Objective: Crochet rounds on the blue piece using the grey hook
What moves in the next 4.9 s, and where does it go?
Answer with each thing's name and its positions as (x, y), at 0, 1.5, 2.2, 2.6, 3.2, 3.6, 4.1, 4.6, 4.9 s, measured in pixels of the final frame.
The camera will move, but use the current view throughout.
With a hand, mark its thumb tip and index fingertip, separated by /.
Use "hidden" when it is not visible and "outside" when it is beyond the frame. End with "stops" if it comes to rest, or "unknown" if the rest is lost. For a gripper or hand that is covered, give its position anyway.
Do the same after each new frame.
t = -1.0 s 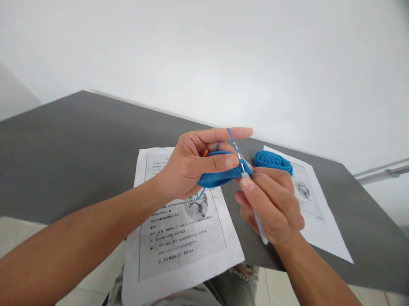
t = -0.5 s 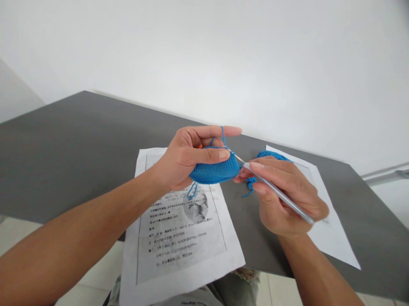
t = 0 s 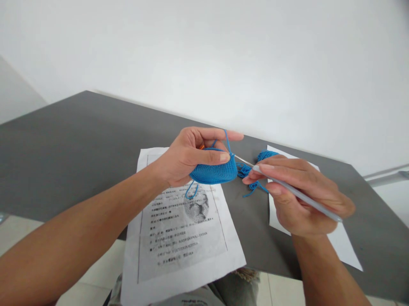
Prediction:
blue crochet piece: (214, 169) (209, 175) (226, 169) (226, 170) (227, 172) (226, 172) (227, 167) (222, 158) (222, 156)
grey crochet hook: (286, 186) (297, 186) (270, 162) (269, 169) (277, 169) (288, 173) (288, 178) (283, 185) (278, 187)
left hand: (237, 159)/(244, 139) (235, 170)/(241, 158) (245, 161)/(243, 148) (244, 163)/(240, 140) (247, 169)/(242, 135) (243, 165)/(240, 135) (238, 162)/(237, 132) (233, 159)/(238, 129) (229, 156)/(238, 130)
right hand: (260, 183)/(263, 167) (274, 186)/(270, 172) (268, 157)/(258, 152) (257, 165)/(256, 155) (270, 168)/(264, 157) (279, 173)/(271, 162) (265, 175)/(264, 163) (254, 178)/(258, 165) (251, 179)/(254, 165)

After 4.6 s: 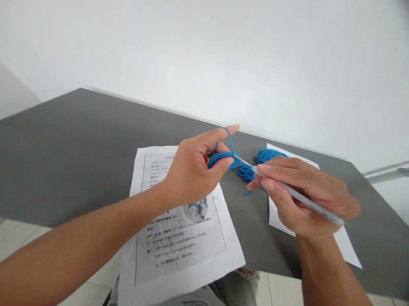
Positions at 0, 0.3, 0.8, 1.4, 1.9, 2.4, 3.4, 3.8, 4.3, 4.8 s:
blue crochet piece: (221, 158) (221, 157) (223, 156) (229, 160) (229, 170) (225, 171) (218, 168) (222, 169) (226, 170) (228, 165)
grey crochet hook: (288, 189) (282, 190) (273, 196) (272, 188) (261, 198) (266, 195) (288, 195) (271, 164) (273, 174) (265, 180)
left hand: (233, 159)/(239, 128) (229, 157)/(239, 129) (227, 156)/(241, 137) (249, 162)/(249, 130) (254, 164)/(249, 131) (253, 166)/(248, 131) (229, 168)/(239, 145) (238, 163)/(243, 142) (245, 164)/(241, 138) (243, 164)/(244, 141)
right hand: (256, 180)/(261, 167) (252, 180)/(256, 167) (245, 180)/(242, 167) (245, 179)/(256, 166) (239, 180)/(242, 164) (244, 186)/(248, 173) (259, 187)/(258, 178) (272, 156)/(260, 157) (264, 160)/(253, 162) (247, 166)/(243, 161)

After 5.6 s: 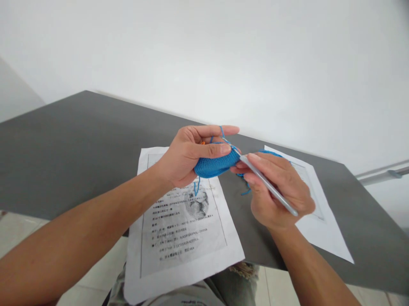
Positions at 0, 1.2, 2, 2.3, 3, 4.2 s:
blue crochet piece: (216, 163) (211, 167) (211, 170) (219, 169) (226, 169) (227, 171)
grey crochet hook: (261, 177) (282, 176) (286, 172) (268, 160) (268, 160) (275, 166)
left hand: (237, 150)/(239, 131) (231, 161)/(236, 150) (234, 166)/(236, 159) (240, 161)/(235, 154) (246, 164)/(241, 159) (245, 166)/(245, 143)
right hand: (242, 173)/(250, 156) (261, 177)/(263, 163) (281, 169)/(270, 163) (275, 151)/(261, 159) (269, 156)/(261, 151) (271, 166)/(263, 159)

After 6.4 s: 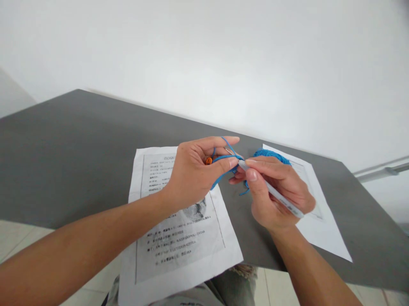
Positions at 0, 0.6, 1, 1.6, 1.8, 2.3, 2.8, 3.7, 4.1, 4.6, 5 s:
blue crochet piece: (225, 165) (223, 171) (216, 166) (215, 165) (216, 167) (219, 167) (218, 163) (213, 169) (210, 167) (211, 168) (207, 154)
grey crochet hook: (265, 184) (261, 191) (257, 192) (276, 192) (281, 179) (263, 175) (260, 178) (271, 177) (274, 176) (267, 175) (269, 162)
left hand: (246, 163)/(241, 141) (245, 158)/(241, 136) (232, 156)/(231, 147) (226, 162)/(229, 160) (229, 163)/(230, 160) (235, 157)/(233, 150) (230, 155)/(231, 132) (234, 155)/(235, 132) (233, 157)/(235, 137) (236, 162)/(234, 137) (232, 145)/(230, 122)
right hand: (244, 173)/(248, 163) (240, 185)/(244, 174) (241, 183)/(234, 177) (250, 185)/(249, 178) (264, 171)/(262, 166) (246, 164)/(242, 160) (244, 162)/(239, 161) (257, 173)/(261, 163) (262, 175)/(263, 166) (255, 172)/(251, 160) (252, 160)/(248, 148)

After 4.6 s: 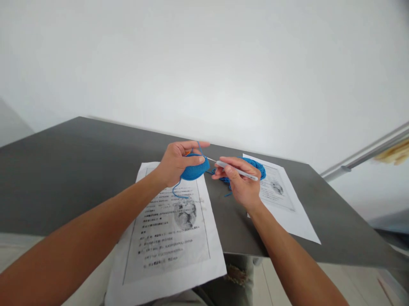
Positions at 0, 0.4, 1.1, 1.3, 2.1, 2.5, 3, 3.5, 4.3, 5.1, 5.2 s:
blue crochet piece: (194, 168) (190, 157) (194, 167) (194, 169) (192, 171) (191, 171) (192, 171) (196, 169) stops
grey crochet hook: (232, 168) (228, 157) (232, 163) (233, 163) (235, 166) (233, 162) (234, 161) (225, 160) (223, 158) (229, 159) (230, 160)
left hand: (210, 161)/(209, 145) (205, 149)/(205, 135) (207, 160)/(208, 149) (207, 162)/(210, 152) (206, 166)/(209, 158) (206, 167)/(209, 159) (208, 167)/(208, 163) (212, 165)/(207, 160) (213, 164)/(209, 145) stops
right hand: (224, 167)/(221, 159) (218, 157)/(215, 150) (222, 165)/(218, 157) (225, 167)/(221, 159) (225, 170)/(220, 162) (227, 165)/(223, 160) (230, 158)/(227, 160) (220, 158)/(217, 154) (220, 158)/(220, 152) (224, 158)/(222, 154) (225, 159)/(223, 155)

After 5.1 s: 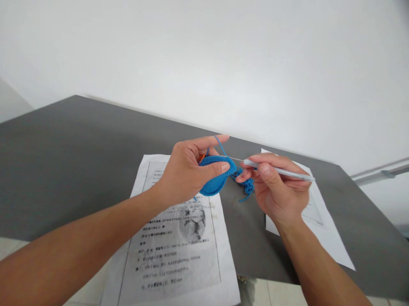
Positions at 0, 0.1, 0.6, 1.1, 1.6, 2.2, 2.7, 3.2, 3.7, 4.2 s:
blue crochet piece: (216, 176) (215, 176) (215, 174) (215, 167) (212, 160) (218, 173) (215, 172) (214, 172) (211, 169) (212, 167)
grey crochet hook: (268, 168) (270, 170) (273, 170) (273, 179) (266, 182) (263, 182) (250, 196) (259, 191) (256, 196) (267, 198)
left hand: (237, 169)/(229, 138) (236, 169)/(228, 139) (231, 162)/(228, 139) (223, 159)/(227, 139) (217, 157)/(228, 142) (238, 161)/(234, 142) (237, 152)/(234, 134) (239, 163)/(233, 136) (227, 159)/(228, 138) (220, 163)/(227, 164)
right hand: (258, 165)/(256, 159) (260, 167)/(257, 160) (258, 168)/(257, 159) (247, 172)/(249, 162) (242, 173)/(242, 166) (241, 173)/(242, 165) (235, 181)/(232, 171) (235, 184)/(236, 172) (241, 187)/(231, 180) (243, 189)/(239, 184)

